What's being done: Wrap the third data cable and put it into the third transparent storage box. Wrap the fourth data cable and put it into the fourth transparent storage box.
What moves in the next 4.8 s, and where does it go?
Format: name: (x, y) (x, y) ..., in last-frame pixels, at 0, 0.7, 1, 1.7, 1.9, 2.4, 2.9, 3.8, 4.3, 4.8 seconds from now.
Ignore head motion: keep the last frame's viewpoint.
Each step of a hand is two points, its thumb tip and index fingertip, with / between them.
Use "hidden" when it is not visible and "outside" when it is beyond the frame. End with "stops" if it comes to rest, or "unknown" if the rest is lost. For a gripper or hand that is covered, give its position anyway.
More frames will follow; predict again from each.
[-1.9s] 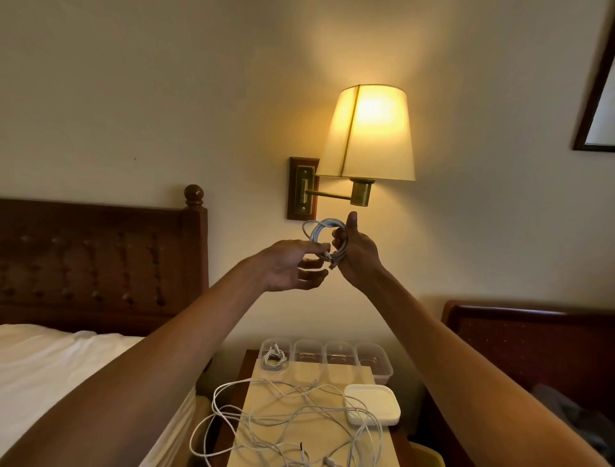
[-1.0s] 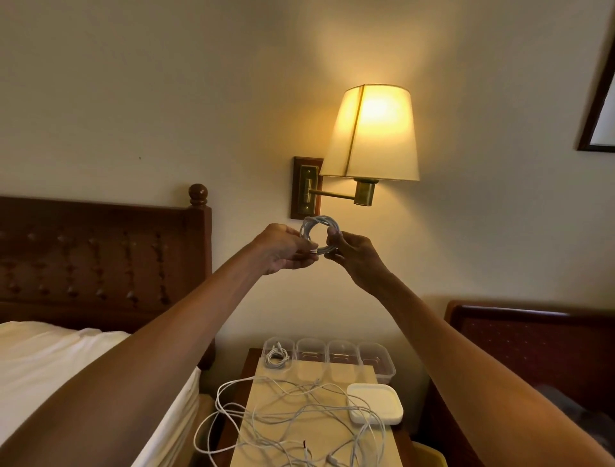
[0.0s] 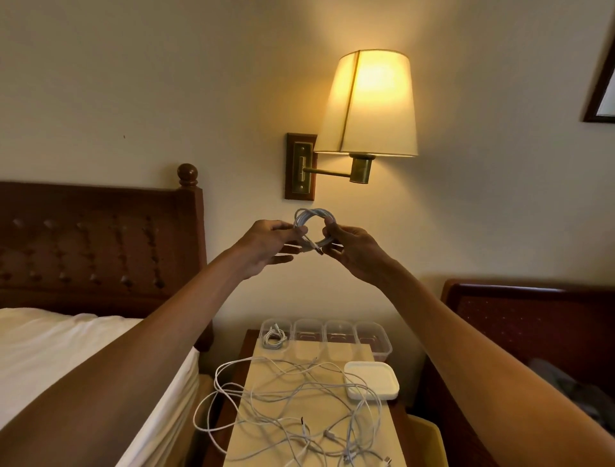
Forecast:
white USB data cable: (315, 229) (311, 234) (312, 247) (310, 324) (310, 333) (307, 345) stops
white USB data cable: (307, 404) (307, 404) (307, 404) (307, 404) (307, 404) (307, 404) (307, 404) (296, 382) (311, 257) (288, 267)
left hand: (306, 230)/(304, 236) (302, 240)/(301, 244) (298, 251)/(296, 255) (277, 314)/(277, 312) (274, 332)/(275, 328) (266, 333)/(264, 328) (269, 335)/(264, 326) (291, 338)/(289, 340) (298, 246)/(295, 248) (316, 226)/(315, 229)
right hand: (328, 223)/(322, 239) (317, 248)/(313, 249) (323, 261)/(317, 252) (322, 321)/(321, 316) (320, 325)/(320, 319) (313, 335)/(311, 326) (310, 336)/(307, 326) (305, 345)/(310, 349) (326, 291)/(326, 303) (337, 221)/(333, 230)

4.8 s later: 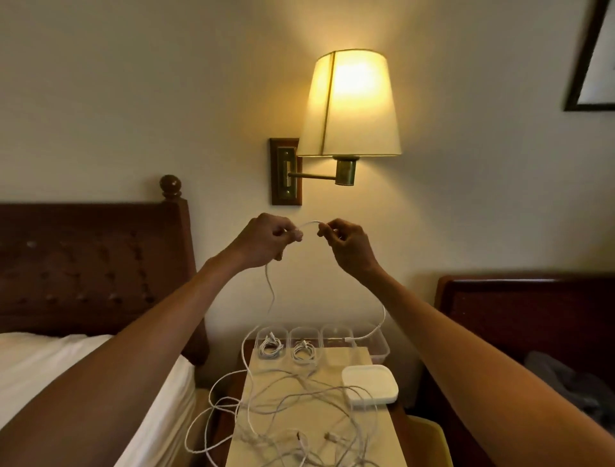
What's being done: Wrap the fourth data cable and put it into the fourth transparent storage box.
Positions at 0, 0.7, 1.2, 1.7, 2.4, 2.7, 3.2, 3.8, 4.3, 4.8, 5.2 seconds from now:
white USB data cable: (269, 279) (287, 225) (265, 217) (276, 288) (298, 223) (301, 234) (298, 231) (305, 241) (306, 227) (321, 191) (328, 210)
left hand: (300, 233)/(299, 236) (297, 237)/(291, 196) (261, 219)/(264, 222) (314, 268)/(327, 268) (299, 221)/(304, 216) (298, 215)/(298, 212) (288, 244)/(294, 255) (303, 239)/(302, 245) (291, 206)/(294, 205) (299, 229)/(309, 243) (320, 247)/(328, 249)
right hand: (321, 226)/(318, 236) (316, 210)/(322, 235) (329, 210)/(328, 230) (340, 215)/(324, 215) (307, 243)/(287, 253) (311, 225)/(283, 243) (311, 199)/(290, 200) (311, 225)/(304, 231) (312, 210)/(292, 233) (334, 161)/(311, 168) (327, 166)/(316, 177)

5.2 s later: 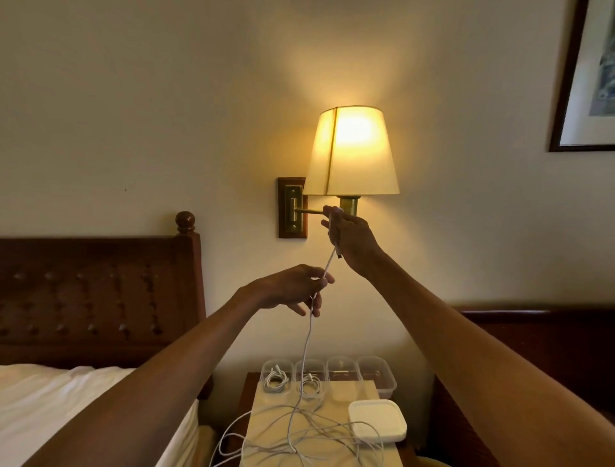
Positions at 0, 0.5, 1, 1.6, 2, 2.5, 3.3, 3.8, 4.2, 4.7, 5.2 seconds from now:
white USB data cable: (333, 248) (322, 268) (324, 258) (347, 232) (348, 243) (335, 264) (341, 247) (340, 264) (325, 268) (331, 265) (312, 284)
left hand: (326, 281)/(333, 282) (313, 263)/(319, 261) (305, 245)/(302, 244) (319, 261)/(325, 274) (327, 270)/(337, 276) (314, 236)/(314, 234) (310, 276)/(315, 287) (321, 268)/(321, 268) (303, 242)/(306, 242) (306, 298)/(310, 300) (299, 259)/(300, 256)
right hand: (332, 208)/(321, 217) (332, 254)/(328, 268) (323, 241)/(318, 268) (356, 212)/(344, 210) (345, 222)/(338, 225) (332, 255)/(325, 269) (350, 221)/(335, 228) (338, 241)/(330, 256) (331, 255)/(324, 270) (325, 241)/(315, 249) (311, 256)/(307, 282)

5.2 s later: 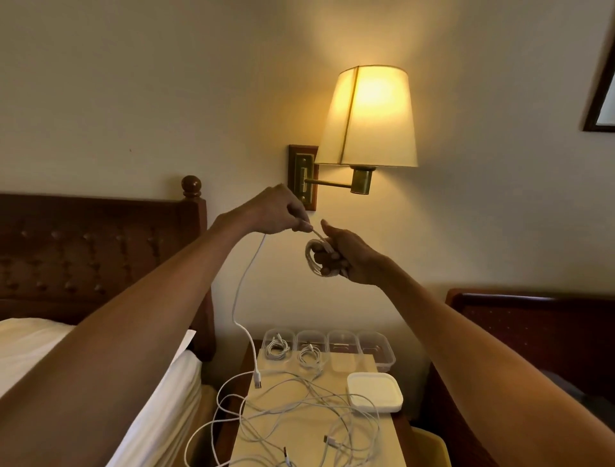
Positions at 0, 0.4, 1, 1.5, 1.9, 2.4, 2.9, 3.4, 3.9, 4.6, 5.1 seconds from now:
white USB data cable: (321, 255) (325, 243) (335, 238) (326, 258) (326, 256) (334, 240) (328, 244) (334, 244) (338, 243) (342, 233) (357, 233)
left hand: (310, 228)/(310, 226) (295, 228)/(305, 233) (322, 261)/(328, 272) (312, 234)/(314, 233) (299, 229)/(302, 227) (274, 259)/(279, 264) (305, 236)/(310, 234) (316, 243)/(325, 242) (331, 232)/(333, 243) (342, 248)/(340, 247) (315, 273)/(327, 272)
right hand: (322, 226)/(316, 253) (330, 216)/(317, 230) (328, 218)/(320, 222) (324, 226)/(313, 259) (325, 228)/(329, 249) (341, 213)/(338, 232) (336, 221)/(339, 241) (343, 219)/(346, 242) (349, 219)/(347, 242) (357, 214)/(349, 234) (367, 209)/(361, 225)

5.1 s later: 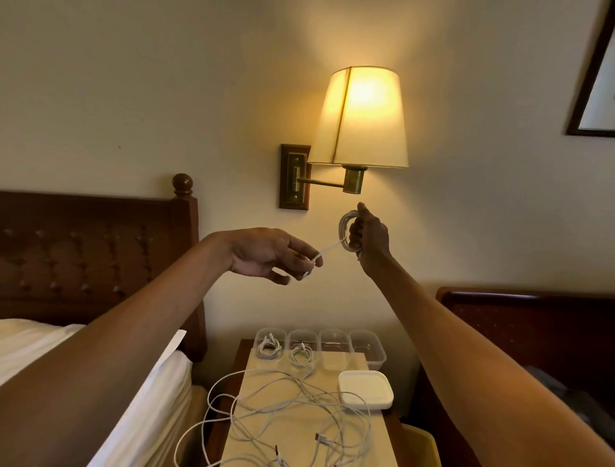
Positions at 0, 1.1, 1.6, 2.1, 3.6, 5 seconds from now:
white USB data cable: (349, 231) (337, 226) (338, 231) (336, 230) (324, 226) (306, 228)
left hand: (308, 270)/(319, 269) (314, 239)/(320, 235) (318, 241)/(330, 237) (333, 246)/(335, 238) (321, 256)/(305, 236) (302, 245)/(304, 243)
right hand: (359, 208)/(353, 223) (352, 206)/(338, 213) (358, 213)/(343, 225) (356, 214)/(341, 222) (339, 220)/(327, 234) (316, 229)/(302, 242)

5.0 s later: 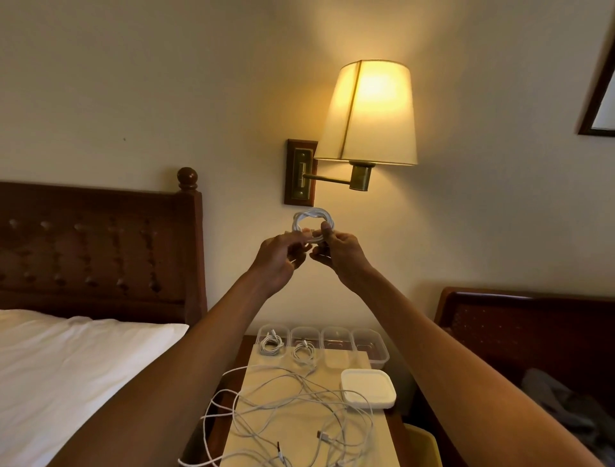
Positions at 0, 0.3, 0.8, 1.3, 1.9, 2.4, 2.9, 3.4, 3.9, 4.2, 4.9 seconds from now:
white USB data cable: (313, 224) (306, 228) (306, 228) (299, 230) (296, 230) (291, 235) (296, 240) (297, 246) (296, 255) (296, 260) (308, 253)
left hand: (308, 241)/(310, 239) (304, 238)/(294, 224) (305, 236)/(298, 225) (307, 235)/(296, 227) (304, 234)/(283, 223) (296, 239)/(274, 225) (304, 243)/(286, 223) (305, 253)/(287, 229) (301, 258)/(288, 228) (304, 259)/(290, 227) (306, 246)/(309, 254)
right hand: (323, 226)/(309, 238) (317, 231)/(307, 241) (316, 226)/(311, 233) (317, 228)/(317, 226) (313, 234)/(311, 233) (311, 243)/(307, 240) (314, 244)/(309, 243) (315, 247)/(313, 247) (313, 252)/(308, 250) (314, 255)/(308, 250) (315, 246)/(316, 244)

